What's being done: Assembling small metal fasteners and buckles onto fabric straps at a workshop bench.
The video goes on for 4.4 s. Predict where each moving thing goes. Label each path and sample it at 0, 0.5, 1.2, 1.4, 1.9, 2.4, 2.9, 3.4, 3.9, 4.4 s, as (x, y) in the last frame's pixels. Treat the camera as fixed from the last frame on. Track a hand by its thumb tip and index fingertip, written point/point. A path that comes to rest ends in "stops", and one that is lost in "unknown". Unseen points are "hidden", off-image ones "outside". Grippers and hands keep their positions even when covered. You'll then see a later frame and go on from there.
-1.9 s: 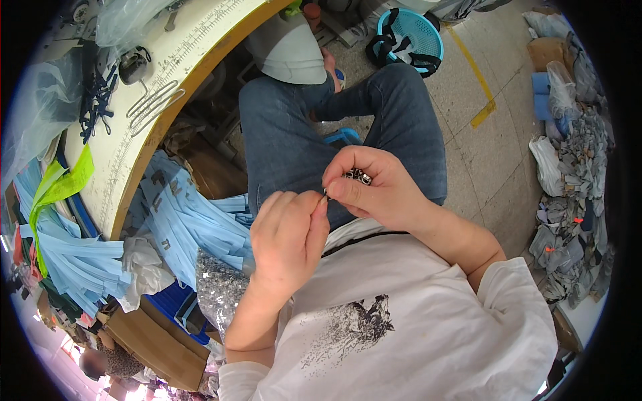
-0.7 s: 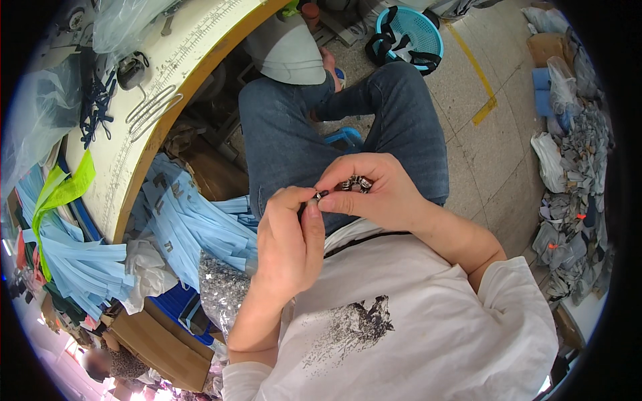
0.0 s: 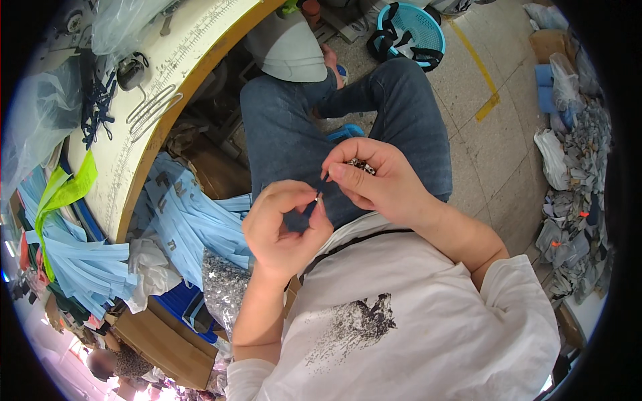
handful of metal zipper sliders: (361, 166) (361, 164) (360, 162) (359, 164) (363, 168) (360, 182) (363, 178) (357, 177) (365, 163) (373, 186)
navy cord zipper pull: (320, 192) (327, 190) (333, 188) (326, 176) (325, 192) (323, 197) (321, 191) (324, 187) (320, 176) (326, 174)
left hand: (315, 201)/(309, 193) (334, 205)/(319, 176) (332, 204)/(331, 187) (330, 198)/(332, 183) (326, 205)/(316, 192) (326, 214)/(314, 200) (322, 209)/(313, 195) (320, 204)/(312, 182) (316, 191)/(307, 176) (322, 196)/(313, 174)
right hand: (336, 171)/(326, 173) (338, 168)/(323, 168) (339, 165)/(327, 164) (337, 166)/(325, 166) (336, 174)/(324, 171) (335, 195)/(328, 192) (333, 192)/(335, 185) (328, 198)/(332, 188) (340, 167)/(332, 168) (348, 149)/(342, 156)

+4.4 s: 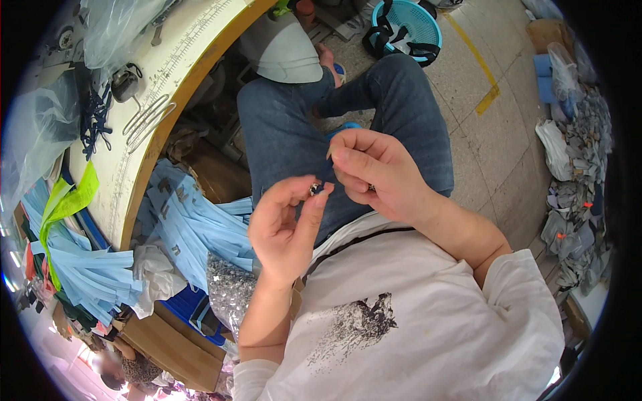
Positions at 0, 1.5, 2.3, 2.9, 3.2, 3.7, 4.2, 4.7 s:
handful of metal zipper sliders: (370, 186) (367, 187) (366, 180) (364, 194) (370, 196) (377, 193) (357, 166) (359, 173)
navy cord zipper pull: hidden hidden hidden hidden (109, 153) (187, 202) (296, 195) (314, 201)
left hand: (320, 198)/(310, 177) (318, 203)/(308, 191) unknown
right hand: (343, 150)/(339, 158) (338, 153)/(330, 160) (353, 156)/(336, 162) (339, 170)/(323, 179) (343, 168)/(333, 174) (348, 166)/(327, 167) (350, 172)/(342, 171) (348, 189)/(341, 182)

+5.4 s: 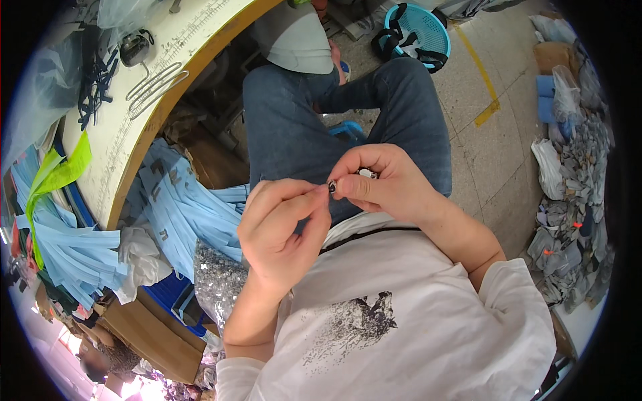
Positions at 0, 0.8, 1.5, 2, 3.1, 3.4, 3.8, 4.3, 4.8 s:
navy cord zipper pull: (327, 188) (320, 183) (322, 184) (308, 192) (303, 200) (312, 204) (318, 181) (321, 181) (324, 177)
left hand: (319, 203)/(319, 197) (309, 199)/(312, 190) (319, 187)/(318, 173) (315, 189)/(311, 177) (309, 201)/(303, 188) (313, 212)/(309, 192) (313, 195)/(311, 180) (312, 194)/(308, 181) (317, 193)/(312, 173)
right hand: (341, 187)/(333, 185) (332, 181)/(329, 180) (331, 177)/(323, 179) (331, 179)/(327, 177) (337, 173)/(332, 176) (336, 172)/(330, 176) (337, 177)/(334, 173) (328, 193)/(332, 183) (343, 169)/(340, 169)

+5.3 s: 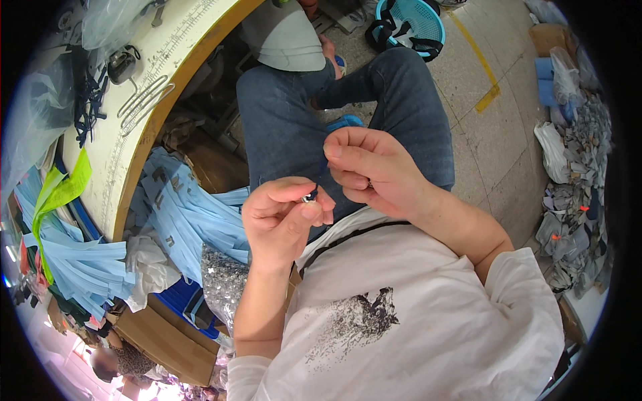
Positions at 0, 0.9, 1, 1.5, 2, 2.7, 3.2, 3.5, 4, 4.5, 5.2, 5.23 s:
handful of metal zipper sliders: (368, 183) (363, 177) (358, 181) (375, 193) (379, 189) (375, 189) (368, 191) (365, 190) (361, 189) (355, 161) hidden hidden
navy cord zipper pull: hidden hidden (95, 126) (68, 155) (250, 181) (309, 185) (307, 179) (316, 174) (313, 169) (315, 171) (322, 189) (325, 191)
left hand: (313, 210)/(307, 186) (76, 131)/(77, 127) (104, 121)/(97, 123) (71, 131)/(73, 133) (238, 194)/(238, 186) (301, 195)/(295, 184) (302, 184)/(302, 179) (311, 182)/(305, 176) (309, 178)/(305, 171) (315, 180)/(306, 174) (320, 193)/(313, 176) (321, 196)/(315, 178)
right hand: (336, 148)/(333, 157) (346, 149)/(336, 162) (341, 155)/(331, 168) (340, 166)/(326, 176) (345, 170)/(329, 174) (344, 166)/(327, 175) (340, 163)/(324, 169) (340, 156)/(324, 163) (332, 158)/(318, 163) (327, 163)/(314, 170) (335, 149)/(325, 164) (335, 149)/(325, 164)

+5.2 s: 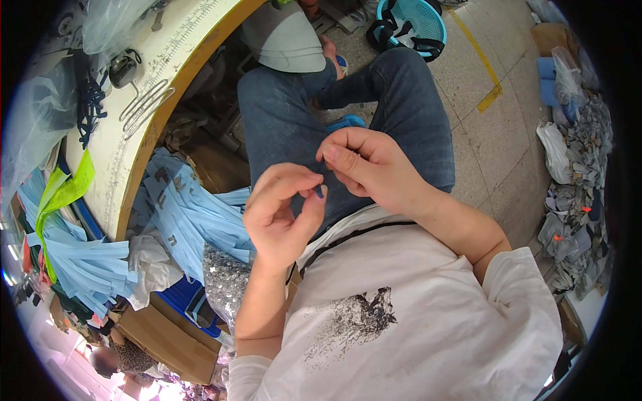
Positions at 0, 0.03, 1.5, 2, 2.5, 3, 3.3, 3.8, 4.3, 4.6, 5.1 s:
handful of metal zipper sliders: hidden hidden (359, 154) (361, 153) (360, 146) (363, 146) (361, 159) (359, 179) (353, 190) (366, 187) (370, 189)
navy cord zipper pull: (319, 188) (322, 190) (320, 166) (322, 170) (310, 180) (310, 182) (310, 178) hidden hidden hidden hidden
navy cord zipper pull: hidden hidden hidden hidden hidden hidden hidden hidden (103, 116) (106, 136) (77, 145)
left hand: (317, 193)/(309, 176) (318, 195)/(311, 178) (316, 182)/(309, 164) (326, 181)/(309, 162) (321, 193)/(303, 181) (317, 194)/(298, 183) (318, 194)/(295, 180) unknown
right hand: (332, 149)/(322, 164) (332, 149)/(322, 164) (333, 158)/(327, 160) (333, 156)/(325, 158) (337, 145)/(327, 152) (339, 149)/(335, 155) (335, 142)/(329, 152) (344, 150)/(334, 162) (330, 167)/(319, 181) (337, 160)/(323, 169) (343, 158)/(321, 167)

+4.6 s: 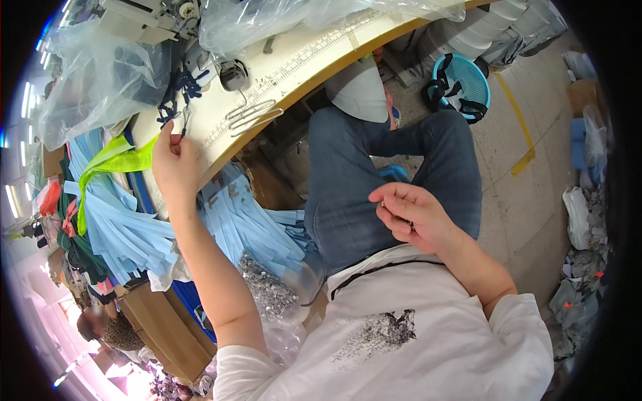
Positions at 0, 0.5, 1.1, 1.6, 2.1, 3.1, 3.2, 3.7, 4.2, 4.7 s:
handful of metal zipper sliders: (407, 223) (410, 224) (411, 219) (411, 221) (411, 220) (405, 199) (405, 197) (407, 197) stops
navy cord zipper pull: (185, 125) (155, 123) (346, 195) (376, 200) (376, 200) (375, 200) (374, 199) (383, 200) (377, 206) (378, 200)
left hand: (184, 139)/(177, 128) (158, 127)/(159, 121) (341, 202)/(340, 200) (370, 204)/(369, 206) (369, 216)/(373, 201) (368, 211)/(365, 201) (368, 210)/(365, 202) (384, 206)/(381, 193) (375, 212)/(373, 201) (373, 211)/(373, 196)
right hand: (388, 197)/(376, 203) (394, 196)/(376, 201) (397, 190)/(383, 197) (393, 192)/(380, 198) (392, 187)/(380, 195) (383, 199)/(376, 201) (383, 199)/(375, 201) (390, 190)/(384, 201) (397, 179)/(389, 190) (392, 194)/(384, 197)

